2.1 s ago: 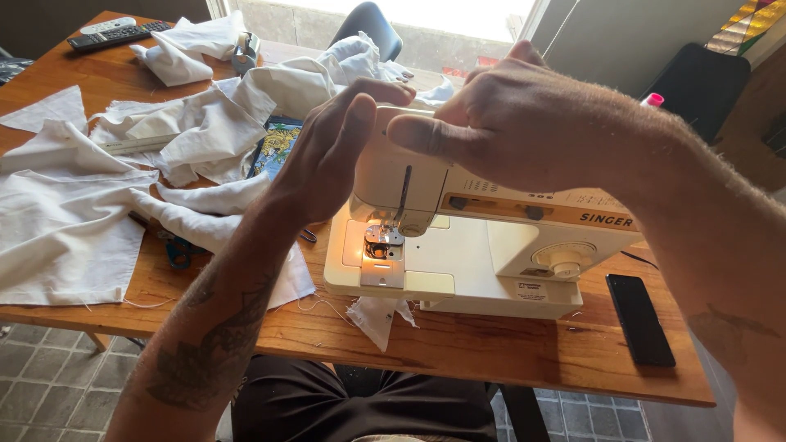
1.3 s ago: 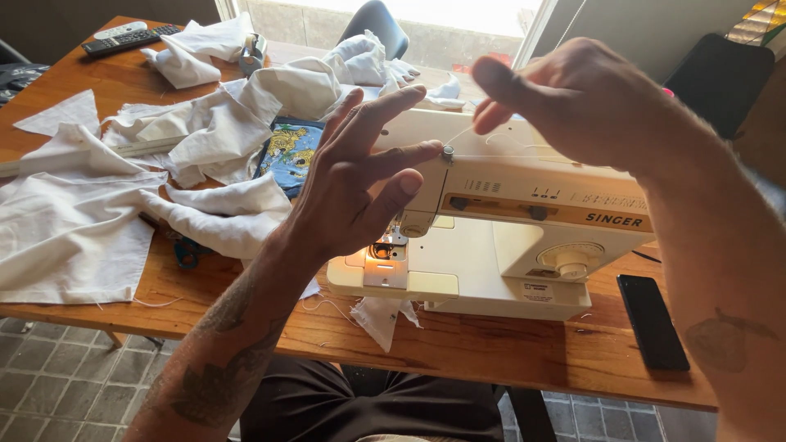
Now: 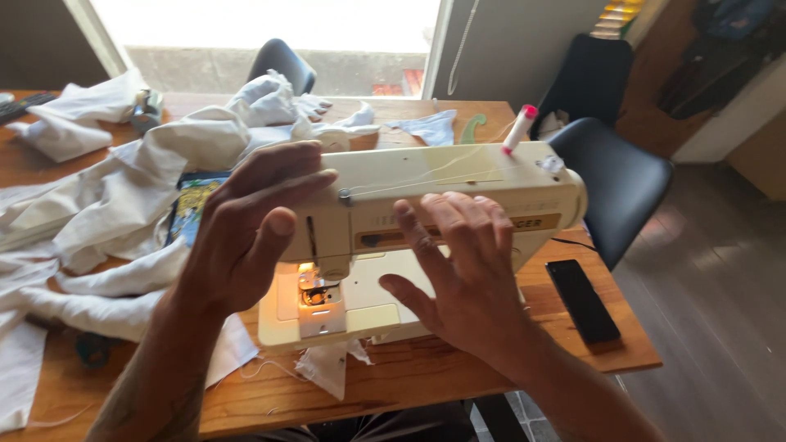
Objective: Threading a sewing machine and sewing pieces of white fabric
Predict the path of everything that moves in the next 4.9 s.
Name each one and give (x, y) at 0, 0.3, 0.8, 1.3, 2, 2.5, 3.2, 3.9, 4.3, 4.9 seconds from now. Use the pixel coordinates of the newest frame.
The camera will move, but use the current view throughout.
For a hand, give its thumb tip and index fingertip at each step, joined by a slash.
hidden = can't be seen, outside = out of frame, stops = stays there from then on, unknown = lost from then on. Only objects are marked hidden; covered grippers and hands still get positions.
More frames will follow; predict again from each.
left hand: (284, 215)/(328, 179) (284, 218)/(331, 186) (280, 222)/(328, 188) (269, 224)/(326, 191) (270, 234)/(330, 195) (264, 236)/(329, 196) (263, 232)/(328, 200) (245, 225)/(331, 195) stops

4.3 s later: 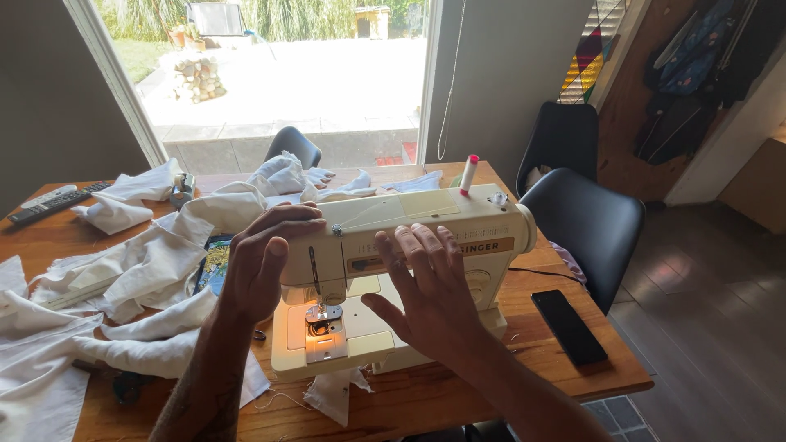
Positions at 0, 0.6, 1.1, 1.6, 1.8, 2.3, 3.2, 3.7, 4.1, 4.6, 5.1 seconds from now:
left hand: (264, 237)/(326, 224) (263, 239)/(326, 224) (263, 238)/(325, 225) (263, 238)/(325, 226) (263, 238)/(325, 225) (263, 238)/(325, 226) (262, 239)/(325, 226) (262, 239)/(325, 225) (273, 241)/(317, 212) (389, 187)/(380, 173) (475, 191)/(465, 174)
right hand: (361, 298)/(377, 238) (360, 299)/(377, 238) (361, 299)/(376, 239) (361, 300)/(377, 239) (360, 300)/(376, 238) (360, 300)/(377, 239) (360, 299)/(377, 238) (360, 300)/(377, 239) (365, 305)/(376, 250) (496, 190)/(491, 179) (490, 201)/(494, 191)

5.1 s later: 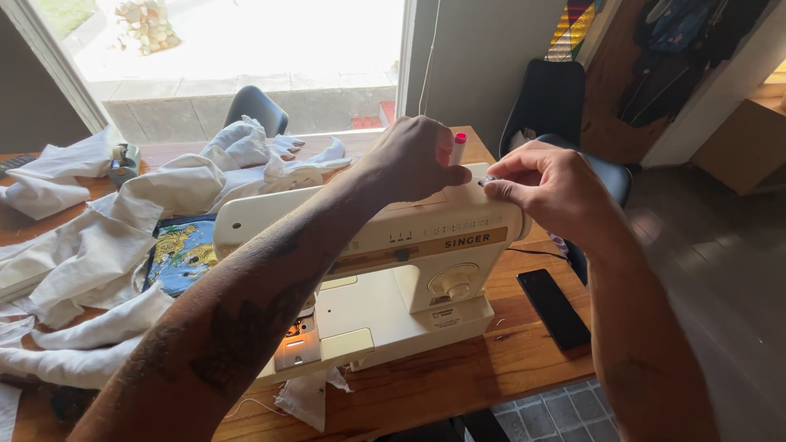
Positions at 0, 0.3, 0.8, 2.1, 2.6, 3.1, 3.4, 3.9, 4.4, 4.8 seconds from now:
small bobbin of white thread: (488, 180) (488, 181) hidden hidden hidden hidden hidden (334, 438) (325, 423) (314, 425)
black thread snips: (223, 338) (223, 338) (223, 338) (223, 338) (223, 338) hidden hidden hidden (382, 400) (377, 401)
left hand: (467, 178)/(454, 157) (459, 176)/(456, 162) (459, 177)/(452, 168) (436, 374)/(435, 358) (412, 416)/(408, 410) (377, 419)/(374, 407) (353, 433)/(354, 418) outside/(331, 410) (330, 432)/(310, 407) outside/(313, 432)
right hand: (483, 192)/(488, 179) (490, 188)/(489, 183) (481, 184)/(484, 182) (438, 367)/(445, 360) (261, 439)/(216, 426) outside outside outside (373, 420)/(348, 413) (363, 421)/(344, 418)

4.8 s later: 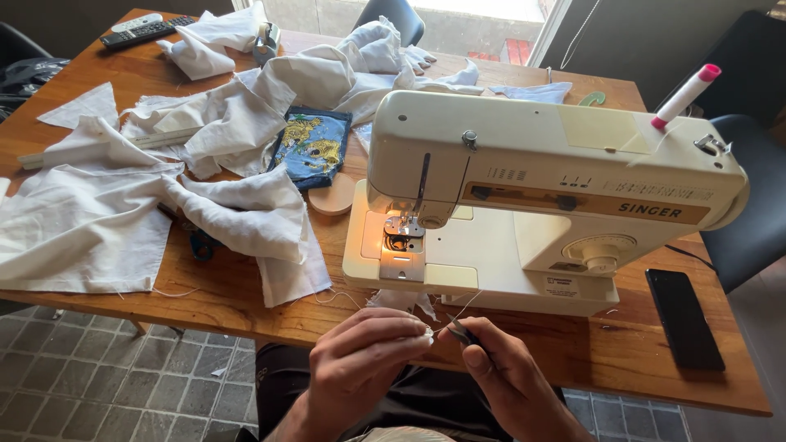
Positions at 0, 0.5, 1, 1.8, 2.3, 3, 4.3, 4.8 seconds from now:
small bobbin of white thread: (426, 335) (420, 339) (418, 350) (438, 337) (444, 343) (426, 335) (414, 314) (425, 323)
black thread snips: (464, 335) (462, 333) (481, 351) (532, 343) (502, 358) (521, 334) (478, 364) (487, 344)
left hand: (416, 349)/(428, 341) (413, 347)/(422, 349) (406, 362)/(422, 357) (442, 344)/(431, 331) (439, 345)/(435, 334) (429, 342)/(423, 323) (412, 314)/(409, 303) (421, 331)/(419, 314)
right hand: (469, 349)/(441, 339) (465, 346)/(451, 352) (431, 354)/(424, 340) (488, 338)/(489, 335) (447, 350)/(443, 345) (481, 328)/(483, 338) (427, 362)/(430, 363) (432, 339)/(438, 312)

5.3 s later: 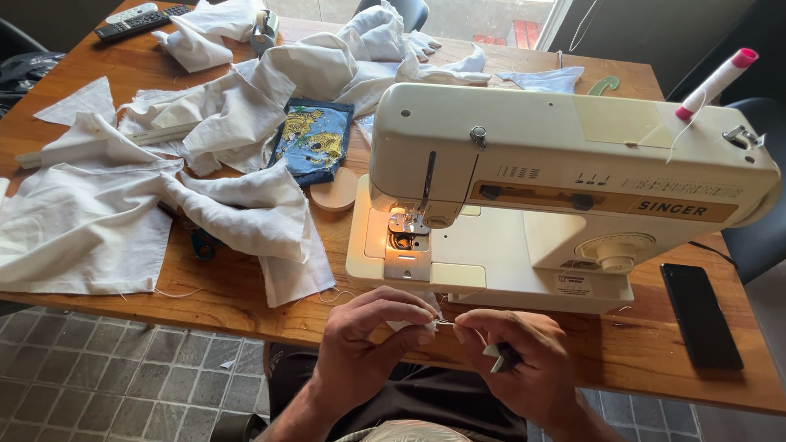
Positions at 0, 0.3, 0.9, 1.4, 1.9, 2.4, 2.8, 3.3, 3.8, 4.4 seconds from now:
black thread snips: (501, 356) (521, 343) (521, 325) (446, 345) (491, 340) (505, 335) (491, 335) (504, 312) (464, 337) (501, 328)
left hand: (433, 327)/(431, 322) (427, 325)/(419, 313) (424, 324)/(416, 305) (424, 324)/(413, 305) (430, 326)/(433, 328) (425, 323)/(426, 315) (428, 322)/(426, 308) (420, 319)/(421, 305) (425, 321)/(424, 310) (447, 350)/(437, 327)
right hand: (464, 331)/(460, 325) (491, 318)/(489, 308) (483, 323)/(487, 306) (454, 357)/(443, 368) (445, 340)/(445, 309) (462, 319)/(463, 318) (446, 333)/(441, 307) (479, 314)/(471, 303) (451, 344)/(449, 352) (448, 336)/(456, 330)

